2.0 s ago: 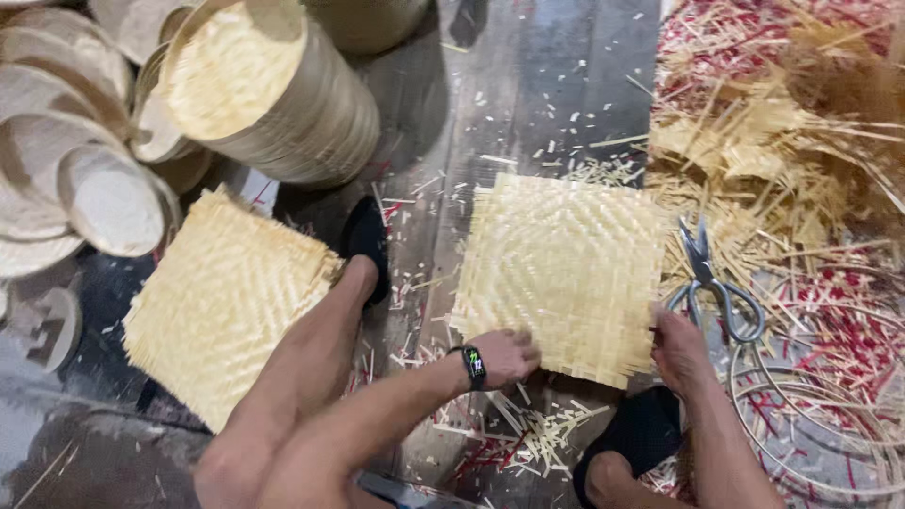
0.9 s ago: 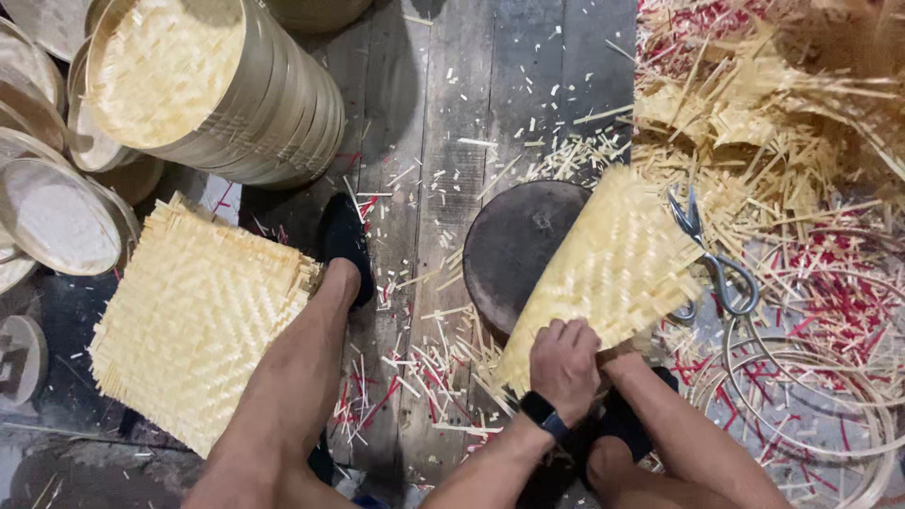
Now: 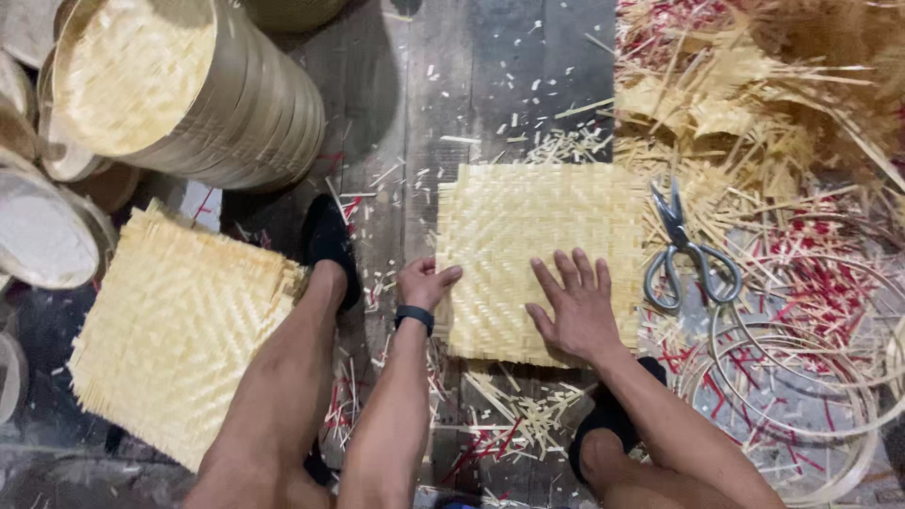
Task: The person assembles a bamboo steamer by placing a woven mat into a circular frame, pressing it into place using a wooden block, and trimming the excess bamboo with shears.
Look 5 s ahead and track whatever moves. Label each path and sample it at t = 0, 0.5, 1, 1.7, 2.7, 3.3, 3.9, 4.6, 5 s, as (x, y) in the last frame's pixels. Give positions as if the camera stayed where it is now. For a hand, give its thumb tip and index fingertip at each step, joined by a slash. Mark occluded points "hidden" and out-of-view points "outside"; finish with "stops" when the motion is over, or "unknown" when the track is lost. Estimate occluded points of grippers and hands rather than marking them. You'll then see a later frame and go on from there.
woven bamboo mat: (537, 263) (527, 264) (556, 264) stops
bamboo hoop frame: hidden hidden outside (724, 320) (664, 279) (630, 300) (619, 274) (626, 219) (587, 218)
left hand: (457, 269)/(442, 264) (449, 269)/(430, 261) (478, 254)/(424, 219) (579, 207)/(578, 249) (473, 206)/(482, 253) (506, 180)/(509, 215) (470, 180)/(474, 215) (455, 205)/(470, 243) (439, 212)/(458, 223)
right hand: (529, 306)/(535, 259) (684, 298)/(702, 289) (876, 405)/(874, 399) outside/(904, 237) outside/(856, 190) (848, 229)/(791, 272) (841, 229)/(801, 277) (844, 217)/(792, 265) (738, 236)/(724, 234)

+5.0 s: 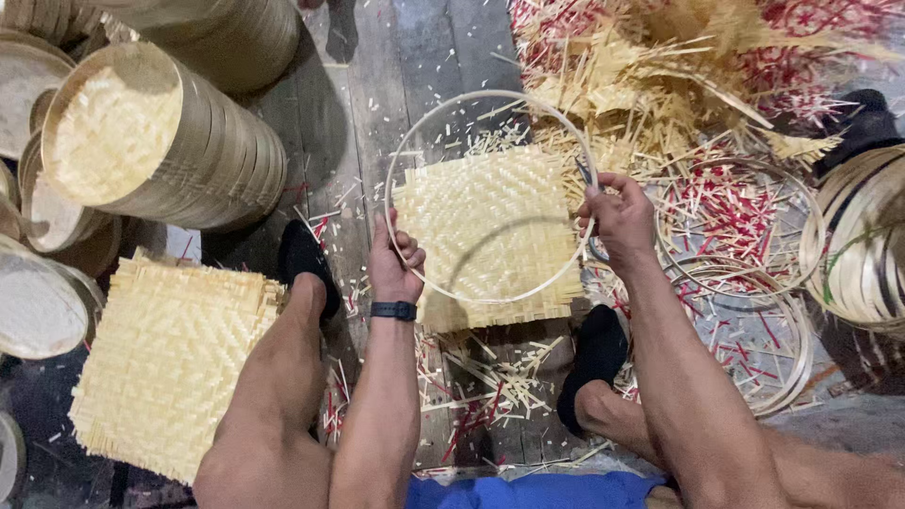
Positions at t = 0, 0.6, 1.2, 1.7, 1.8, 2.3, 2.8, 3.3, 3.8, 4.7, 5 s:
woven bamboo mat: (489, 238) (489, 238) (489, 238) (489, 238) (489, 238) (489, 238) (491, 247) (489, 247) (481, 264) (480, 274) (479, 280)
bamboo hoop frame: (491, 197) (481, 251) (482, 252) (482, 256) (482, 254) (476, 264) (489, 263) (488, 266) (482, 274) (484, 278) (482, 281)
left hand: (375, 217)/(393, 223) (404, 271)/(400, 261) (409, 274)/(402, 264) (411, 276)/(402, 268) (410, 276)/(402, 268) (411, 279)/(404, 274) (474, 181)/(469, 173) (473, 180)/(475, 177) (472, 181)/(462, 199) (439, 173)/(437, 167) (410, 239)/(406, 250)
right hand: (598, 184)/(593, 188) (550, 236)/(555, 229) (552, 234)/(557, 228) (551, 235)/(557, 230) (551, 236)/(556, 233) (553, 241)/(557, 239) (471, 334)/(467, 284) (484, 230)/(486, 241) (491, 182)/(488, 184) (438, 176)/(442, 187) (411, 213)/(445, 218)

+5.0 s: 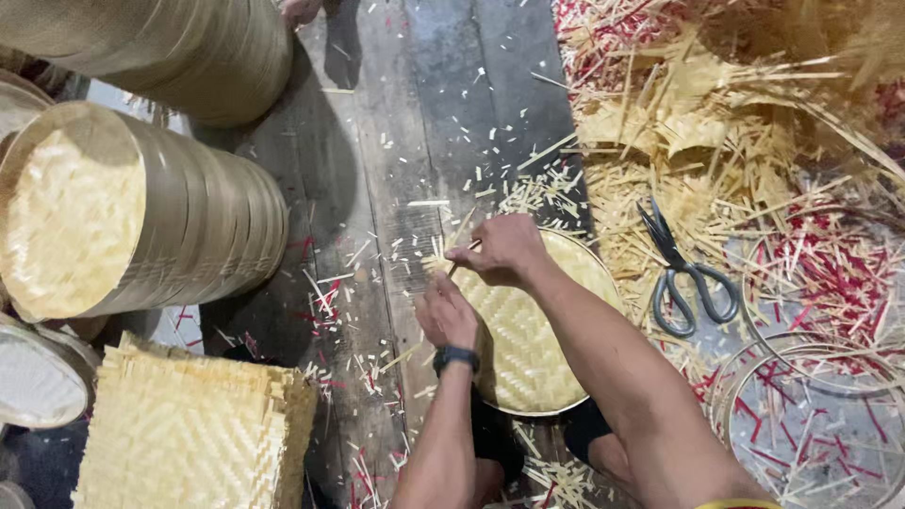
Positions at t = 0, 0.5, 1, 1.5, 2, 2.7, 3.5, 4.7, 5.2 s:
woven bamboo mat: (526, 325) (517, 316) (505, 260) (515, 291) (518, 283) (526, 319) (540, 333) (513, 333) (520, 325)
bamboo hoop frame: (529, 322) (519, 314) (505, 260) (515, 293) (518, 283) (526, 322) (540, 336) (512, 330) (520, 324)
round wooden block with two handles: hidden hidden hidden hidden (521, 308) (527, 322) (540, 336) (512, 328) (520, 322)
metal shears: (682, 271) (682, 271) (682, 271) (682, 271) (682, 271) (682, 271) (682, 271) (570, 315) (646, 351)
left hand: (443, 279)/(438, 284) (438, 261)/(440, 276) (419, 299)/(410, 300) (435, 294)/(417, 292) (397, 285)/(416, 280) (500, 314)/(454, 293) (522, 353)/(489, 306) (523, 361)/(546, 317) (548, 351)/(557, 309)
right hand: (445, 258)/(485, 256) (486, 219)/(497, 208) (768, 338)/(789, 327) (601, 314)/(615, 298) (630, 261)/(628, 275) (567, 320)/(593, 274) (551, 343)/(549, 301) (555, 315)/(565, 327) (638, 360)/(661, 346)

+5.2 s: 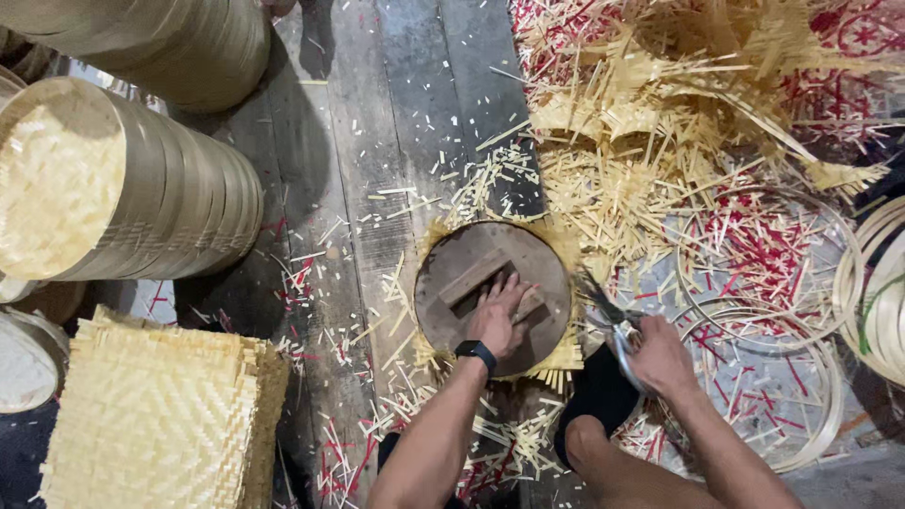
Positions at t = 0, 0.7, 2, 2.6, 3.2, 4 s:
woven bamboo mat: (493, 301) (498, 301) (491, 310) (488, 315) stops
bamboo hoop frame: (493, 300) (497, 300) (492, 314) (490, 317) stops
round wooden block with two handles: (493, 298) (497, 300) (492, 314) (490, 317) stops
metal shears: (617, 325) (590, 283) (575, 272) (572, 271) (590, 280) (552, 267)
left hand: (522, 328)/(530, 287) (512, 331)/(532, 287) (520, 275)/(445, 289) (529, 304)/(454, 284) (527, 337)/(472, 278) (520, 356)/(486, 281)
right hand: (608, 334)/(631, 321) (593, 296)/(614, 285) (576, 285)/(602, 257) (585, 281)/(597, 270) (597, 292)/(615, 282) (581, 280)/(587, 265)

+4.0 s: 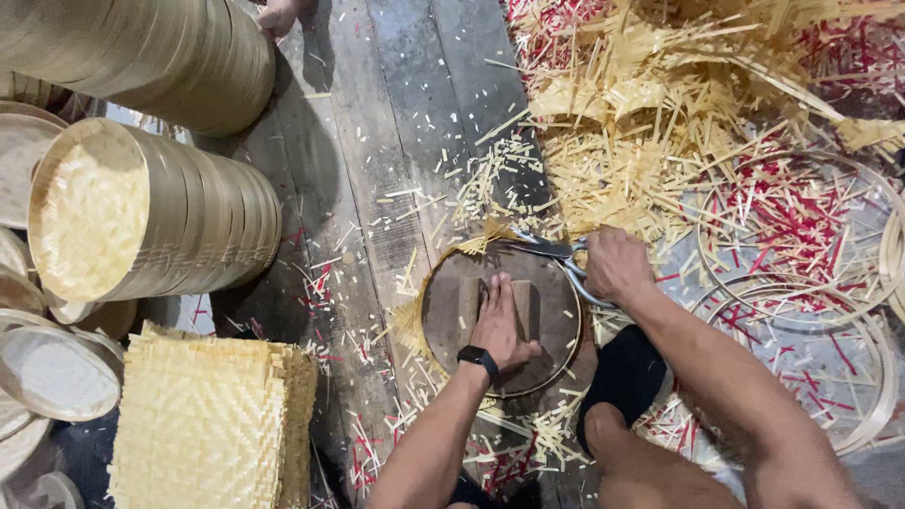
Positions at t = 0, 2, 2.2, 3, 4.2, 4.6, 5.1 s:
metal shears: (566, 256) (556, 257) (588, 265) (565, 259) (588, 263) (654, 287) (679, 191)
left hand: (538, 348)/(499, 276) (496, 359)/(527, 338) (513, 353)/(508, 320) (546, 317)/(472, 274) (528, 361)/(505, 282) (531, 357)/(511, 284) (532, 346)/(512, 275)
right hand: (598, 267)/(604, 251) (612, 244)/(610, 236) (613, 276)/(613, 263) (580, 265)/(608, 256) (607, 269)/(618, 263) (655, 308)/(663, 298) (674, 206)/(694, 201)

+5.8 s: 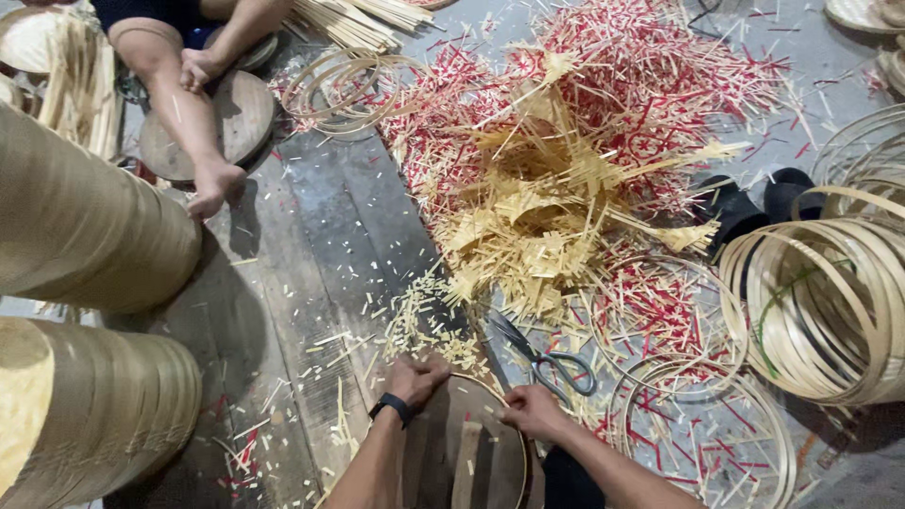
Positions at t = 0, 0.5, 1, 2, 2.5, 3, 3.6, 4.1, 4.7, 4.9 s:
woven bamboo mat: hidden hidden hidden hidden hidden hidden hidden (463, 395) (433, 381) (395, 397)
bamboo hoop frame: (461, 452) (451, 450) (440, 451) (445, 448) (437, 431) (433, 426) (413, 389) (463, 395) (433, 381) (395, 397)
round wooden block with two handles: (461, 452) (454, 450) (440, 451) (445, 448) (437, 431) (433, 426) (416, 390) (474, 415) (471, 425) (510, 438)
left hand: (447, 370)/(435, 371) (458, 369)/(448, 368) (373, 421)/(372, 423) (374, 474)/(380, 477) (414, 484)/(402, 463) (437, 482)/(430, 470) (393, 469)/(369, 433) (452, 440)/(428, 400) (395, 399)/(389, 374) (336, 401)/(341, 387)
right hand: (507, 413)/(514, 404) (505, 411)/(517, 415) (508, 426)/(513, 419) (507, 420)/(515, 419) (502, 431)/(503, 430) (502, 430)/(502, 431) (487, 394)/(481, 394) (473, 404)/(459, 401) (529, 405)/(492, 397) (555, 408)/(516, 421)

